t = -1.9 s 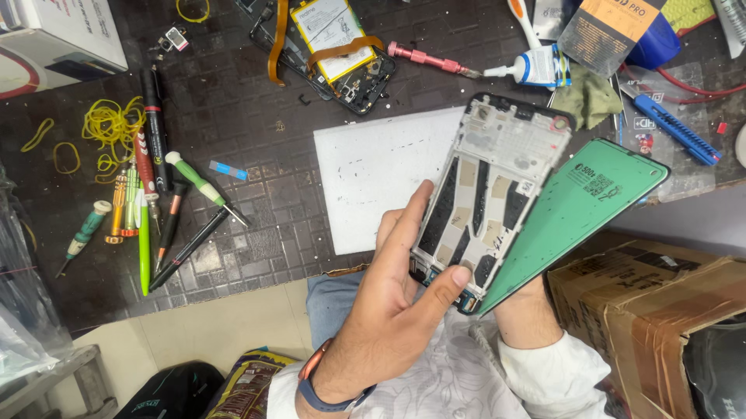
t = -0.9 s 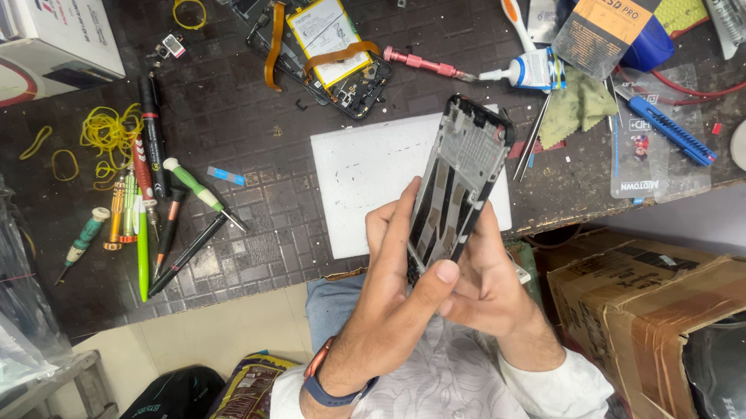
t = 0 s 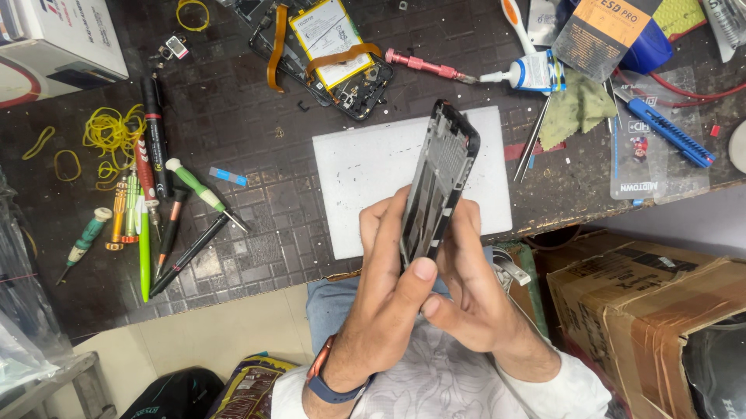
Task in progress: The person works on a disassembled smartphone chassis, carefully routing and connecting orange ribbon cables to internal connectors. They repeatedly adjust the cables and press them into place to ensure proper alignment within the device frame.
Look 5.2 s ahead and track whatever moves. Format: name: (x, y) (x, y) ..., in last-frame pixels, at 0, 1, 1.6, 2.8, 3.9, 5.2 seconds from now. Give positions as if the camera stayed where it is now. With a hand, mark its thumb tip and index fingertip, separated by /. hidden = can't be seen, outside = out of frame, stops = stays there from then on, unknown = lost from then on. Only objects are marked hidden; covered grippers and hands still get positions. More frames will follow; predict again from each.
silver smartphone chassis: (438, 189) (434, 177) (420, 178) (411, 181) (410, 181) (416, 188)
left hand: (423, 262)/(411, 188) (437, 224)/(379, 158) (425, 236)/(373, 147) (377, 248)/(337, 190) (385, 247)/(352, 174) (376, 244)/(347, 175)
right hand: (425, 303)/(442, 190) (422, 231)/(410, 191) (443, 256)/(463, 191) (452, 208)/(447, 122) (453, 208)/(445, 126) (452, 216)/(457, 131)

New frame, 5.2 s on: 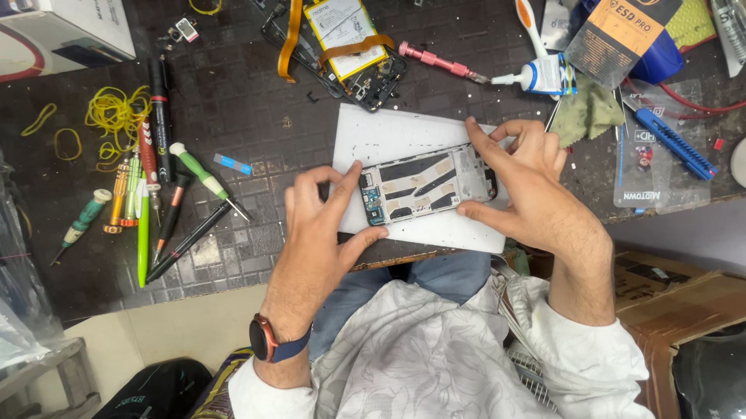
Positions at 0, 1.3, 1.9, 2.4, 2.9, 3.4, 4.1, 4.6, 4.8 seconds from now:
silver smartphone chassis: (428, 185) (417, 177) (417, 177) (420, 178) (426, 175) (426, 174) (425, 171) (430, 164) (432, 158)
left hand: (384, 239)/(358, 168) (357, 237)/(333, 201) (366, 219)/(352, 187) (356, 179)/(345, 153) (370, 181)/(367, 163) (369, 183)/(364, 174) (398, 194)/(375, 173) (392, 196)/(388, 180) (397, 199)/(391, 177)
right hand: (459, 215)/(468, 130) (446, 254)/(464, 176) (414, 249)/(398, 233) (415, 261)/(398, 233) (424, 242)/(403, 227) (422, 245)/(391, 233) (423, 247)/(396, 232) (441, 258)/(479, 223) (440, 250)/(445, 228)

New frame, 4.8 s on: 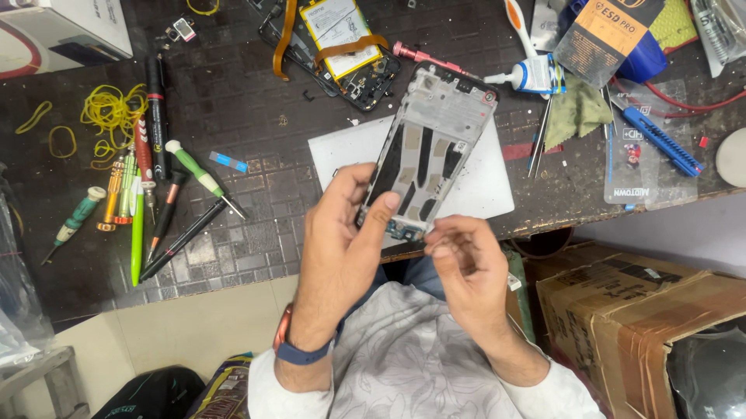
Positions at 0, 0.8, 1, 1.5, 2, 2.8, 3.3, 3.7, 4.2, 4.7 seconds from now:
silver smartphone chassis: (429, 154) (441, 194) (468, 250) (524, 295) (451, 220) (424, 183) (419, 186) stops
small square black-rimmed component: hidden (337, 170) (337, 170) (337, 170) (337, 170) (341, 171) (343, 171) (355, 182) (319, 182) (319, 182)
left hand: (395, 194)/(389, 173) (409, 245)/(396, 216) (420, 285)/(408, 258) (434, 289)/(424, 272) (417, 263)/(405, 233) (394, 192)/(395, 160) (334, 178)/(342, 156) (348, 187)/(344, 175) (356, 203)/(344, 172) (353, 198)/(347, 187)
right hand: (437, 247)/(442, 225) (456, 260)/(453, 254) (479, 301)/(472, 271) (480, 297)/(482, 279) (463, 273)/(461, 263) (471, 195)/(484, 157) (470, 194)/(484, 160) (469, 194)/(482, 162) (469, 194)/(482, 162) (473, 204)/(471, 167)

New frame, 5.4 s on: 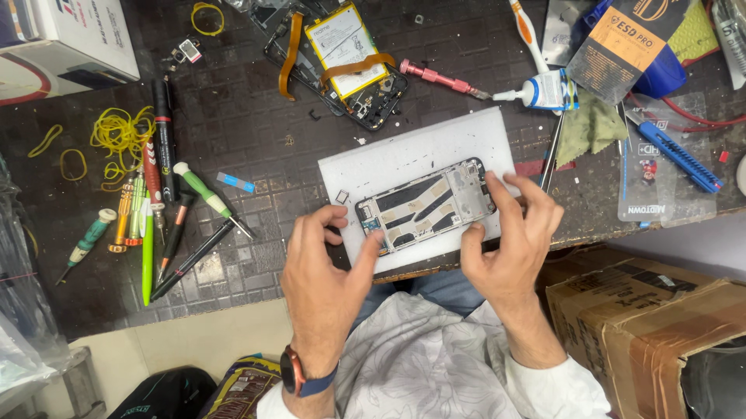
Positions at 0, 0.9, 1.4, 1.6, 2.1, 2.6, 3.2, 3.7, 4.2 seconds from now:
silver smartphone chassis: (425, 207) (404, 229) (414, 231) stops
left hand: (378, 238)/(342, 212) (379, 282)/(335, 207) (376, 279)/(342, 215) (374, 280)/(344, 210) (378, 278)/(341, 217) (333, 220)/(324, 205) (340, 232)/(335, 211) (350, 233)/(342, 211) (347, 232)/(344, 216)
right hand: (484, 226)/(491, 180) (456, 253)/(473, 197) (458, 259)/(463, 193) (459, 260)/(464, 197) (455, 261)/(466, 199) (454, 258)/(468, 199) (452, 259)/(465, 208) stops

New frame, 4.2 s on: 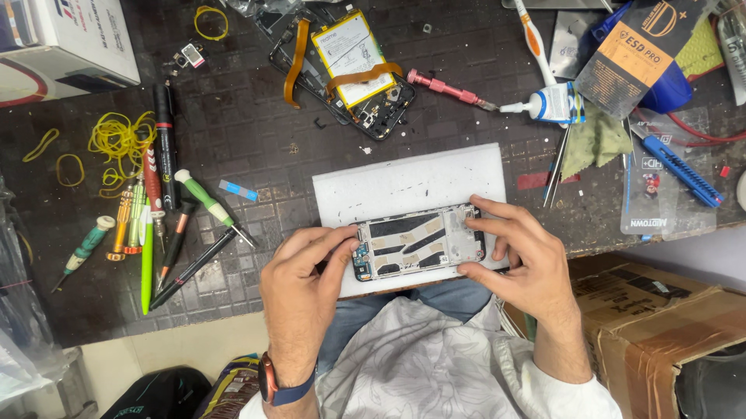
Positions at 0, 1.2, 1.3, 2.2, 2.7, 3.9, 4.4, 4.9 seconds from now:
left hand: (352, 242)/(350, 227) (352, 238)/(348, 227) (350, 232)/(348, 221) (355, 230)/(355, 220) (358, 232)/(354, 221) (374, 260)/(354, 226) (408, 284)/(352, 223) (406, 279)/(361, 215)
right hand: (458, 270)/(471, 222) (459, 267)/(471, 224) (458, 266)/(471, 223) (458, 266)/(471, 224) (458, 265)/(472, 223) (459, 263)/(471, 221) (464, 261)/(472, 218) (472, 259)/(477, 217)

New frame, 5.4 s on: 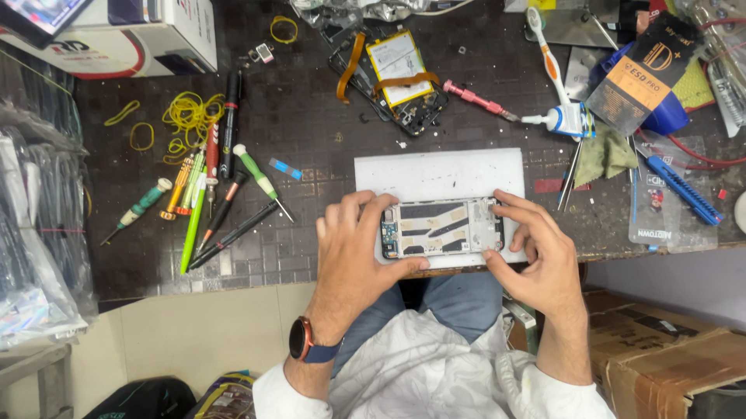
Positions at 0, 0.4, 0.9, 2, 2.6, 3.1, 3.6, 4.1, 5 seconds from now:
orange ribbon cable: (351, 66) (351, 66) (353, 53) (463, 229) (461, 226) (464, 221) (496, 228) (495, 222) (446, 226)
left hand: (427, 267)/(392, 199) (423, 254)/(386, 175) (356, 88)/(334, 73) (431, 224)/(431, 221) (425, 232)/(439, 222) (426, 226)/(443, 217) (433, 153)/(437, 138) (404, 152)/(404, 144) (415, 238)/(400, 239)
right hand: (490, 253)/(497, 211) (501, 250)/(504, 206) (508, 248)/(511, 209) (490, 256)/(550, 209) (462, 237)/(481, 216) (475, 225)/(477, 198) (502, 217)/(519, 212) (492, 217)/(512, 219) (507, 224)/(531, 187)

